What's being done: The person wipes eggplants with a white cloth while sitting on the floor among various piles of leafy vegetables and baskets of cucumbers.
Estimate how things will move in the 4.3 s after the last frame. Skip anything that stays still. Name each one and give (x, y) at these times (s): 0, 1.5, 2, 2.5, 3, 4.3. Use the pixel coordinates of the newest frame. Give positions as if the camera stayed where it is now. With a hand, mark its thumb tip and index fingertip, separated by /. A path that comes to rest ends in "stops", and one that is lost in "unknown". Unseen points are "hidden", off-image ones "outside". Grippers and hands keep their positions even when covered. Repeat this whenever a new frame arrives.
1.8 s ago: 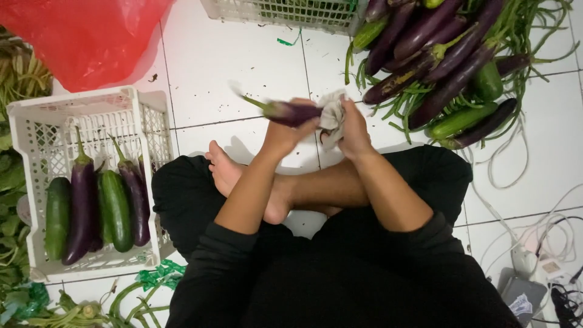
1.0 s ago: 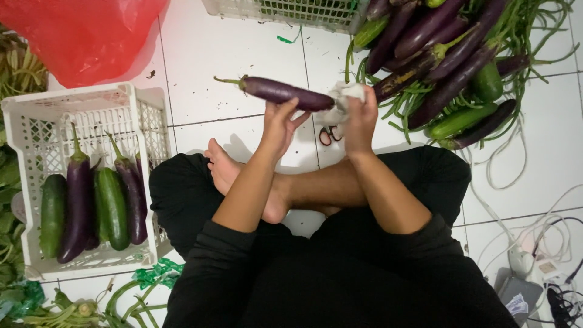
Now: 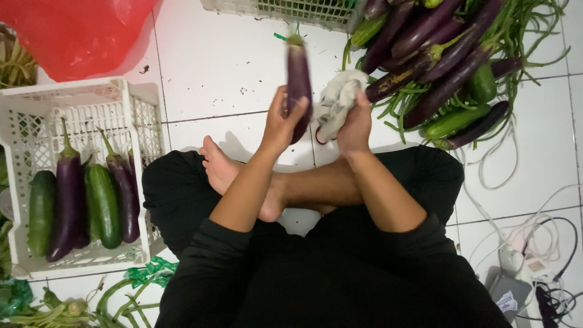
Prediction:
long purple eggplant: (299, 88) (307, 92) (316, 98) (322, 106) (257, 86) (301, 98)
white cloth: (338, 102) (314, 118) (336, 107) (343, 103) (309, 118) (333, 112)
left hand: (305, 98)/(299, 90) (299, 104)/(305, 98) (310, 109)/(316, 102) (317, 118)/(320, 113) (272, 87)/(262, 72) (310, 106)/(295, 79)
right hand: (354, 91)/(344, 76) (310, 120)/(317, 108) (328, 104)/(334, 90) (343, 90)/(349, 88) (303, 118)/(305, 108) (351, 88)/(335, 82)

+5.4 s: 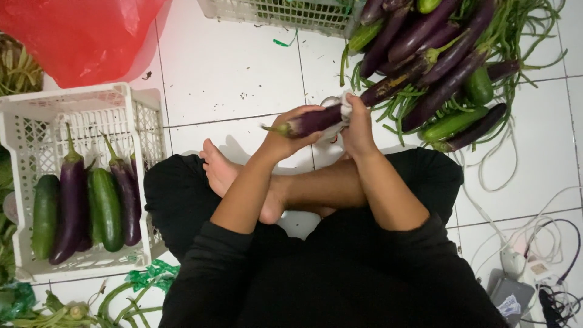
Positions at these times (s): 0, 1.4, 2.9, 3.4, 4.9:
white cloth: (340, 116) (337, 116) (343, 113) (343, 113) (348, 107)
right hand: (343, 94)/(338, 95) (342, 89)/(331, 93) (343, 91)/(362, 93) (342, 97)/(358, 95) (341, 88)/(356, 87)

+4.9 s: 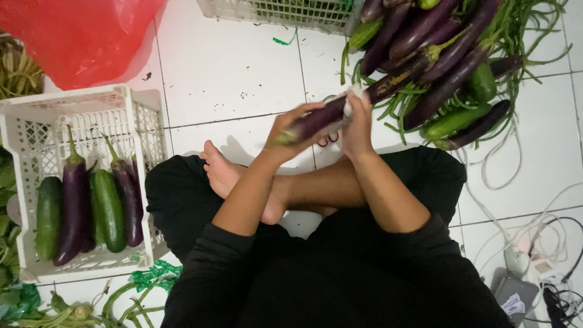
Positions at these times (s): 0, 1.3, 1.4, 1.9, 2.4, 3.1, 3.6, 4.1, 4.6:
long purple eggplant: (317, 120) (275, 105) (271, 107) (275, 108) (303, 100) (297, 102) (273, 96) (308, 117) (281, 90)
white cloth: (349, 106) (322, 111) (320, 115) (333, 114) (334, 95) (302, 113) (284, 132) (322, 107) (308, 130)
left hand: (326, 136)/(324, 107) (286, 93)/(284, 88) (284, 94)/(278, 89) (278, 87)/(276, 93) (318, 112)/(297, 91) (285, 103)/(297, 95) (266, 94)/(280, 94) (308, 108)/(315, 105) (295, 97)/(279, 80)
right hand: (342, 87)/(358, 86) (318, 109)/(308, 99) (320, 116)/(307, 107) (337, 106)/(338, 95) (333, 100)/(345, 85) (306, 119)/(306, 108) (294, 144)/(283, 131) (326, 111)/(320, 99) (319, 102)/(297, 111)

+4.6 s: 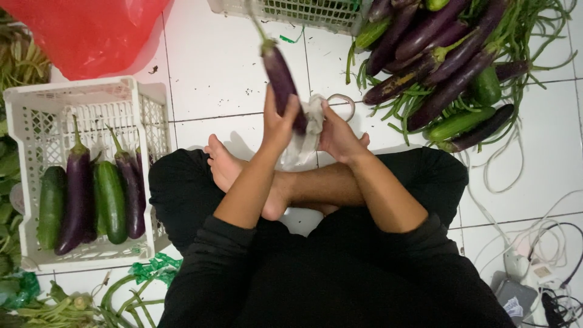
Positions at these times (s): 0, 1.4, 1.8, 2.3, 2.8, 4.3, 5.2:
long purple eggplant: (284, 87) (293, 109) (314, 119) (317, 123) (315, 119) (319, 123) (314, 121)
white cloth: (310, 128) (336, 96) (355, 100) (354, 101) (351, 99) (348, 91) (332, 92)
left hand: (298, 94)/(282, 77) (314, 114)/(314, 98) (333, 140)/(332, 110) (332, 142)/(331, 108) (336, 143)/(332, 115) (329, 115)/(317, 103) (327, 119)/(316, 100)
right hand: (321, 100)/(299, 109) (333, 106)/(334, 107) (352, 89)/(349, 94) (352, 86)/(352, 93) (348, 84)/(349, 91) (350, 100)/(362, 73) (322, 102)/(341, 82)

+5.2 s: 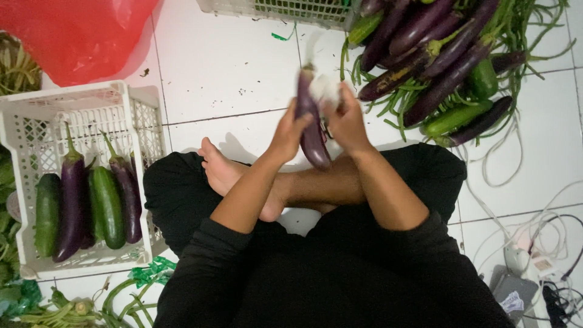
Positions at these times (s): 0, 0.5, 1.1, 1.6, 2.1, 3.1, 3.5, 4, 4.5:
long purple eggplant: (309, 119) (321, 128) (312, 122) (272, 98) (283, 98) (284, 91) (293, 101) (308, 116) (306, 118)
white cloth: (326, 89) (348, 84) (332, 88) (301, 107) (303, 110) (319, 110) (343, 98) (342, 103) (345, 99)
left hand: (322, 117)/(311, 97) (331, 128)/(325, 103) (323, 122)/(319, 96) (270, 90)/(267, 80) (285, 93)/(281, 85) (299, 96)/(275, 77) (305, 103)/(294, 83) (325, 129)/(321, 103) (319, 132)/(320, 106)
right hand: (316, 100)/(335, 79) (346, 95)/(347, 85) (331, 95)/(334, 83) (305, 119)/(304, 109) (306, 119)/(304, 105) (332, 92)/(325, 92) (362, 79)/(366, 82) (357, 79)/(344, 84) (343, 84)/(344, 86)

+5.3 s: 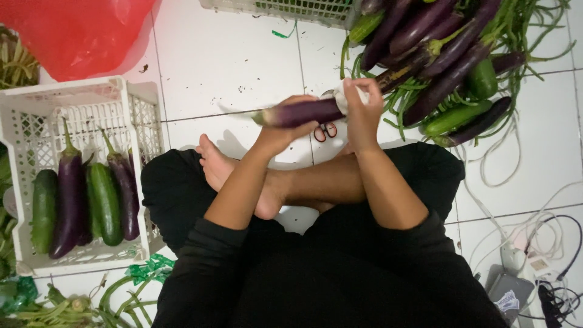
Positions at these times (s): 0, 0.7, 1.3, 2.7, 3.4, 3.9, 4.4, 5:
long purple eggplant: (302, 113) (309, 121) (303, 112) (309, 120) (294, 105) (299, 112) (312, 116) (311, 126)
white cloth: (344, 98) (342, 99) (344, 110) (344, 106) (344, 107) (350, 107) (345, 102) (341, 121)
left hand: (320, 130)/(316, 103) (327, 131)/(324, 107) (324, 124)/(322, 100) (329, 135)/(324, 106) (311, 109)/(308, 90) (321, 123)/(320, 102) (326, 131)/(323, 104) (331, 142)/(325, 112)
right hand: (346, 80)/(351, 89) (342, 78)/(346, 91) (353, 86)/(349, 107) (348, 97)/(343, 87) (348, 97)/(344, 98) (362, 76)/(354, 75) (350, 81)/(342, 88) (348, 94)/(343, 96)

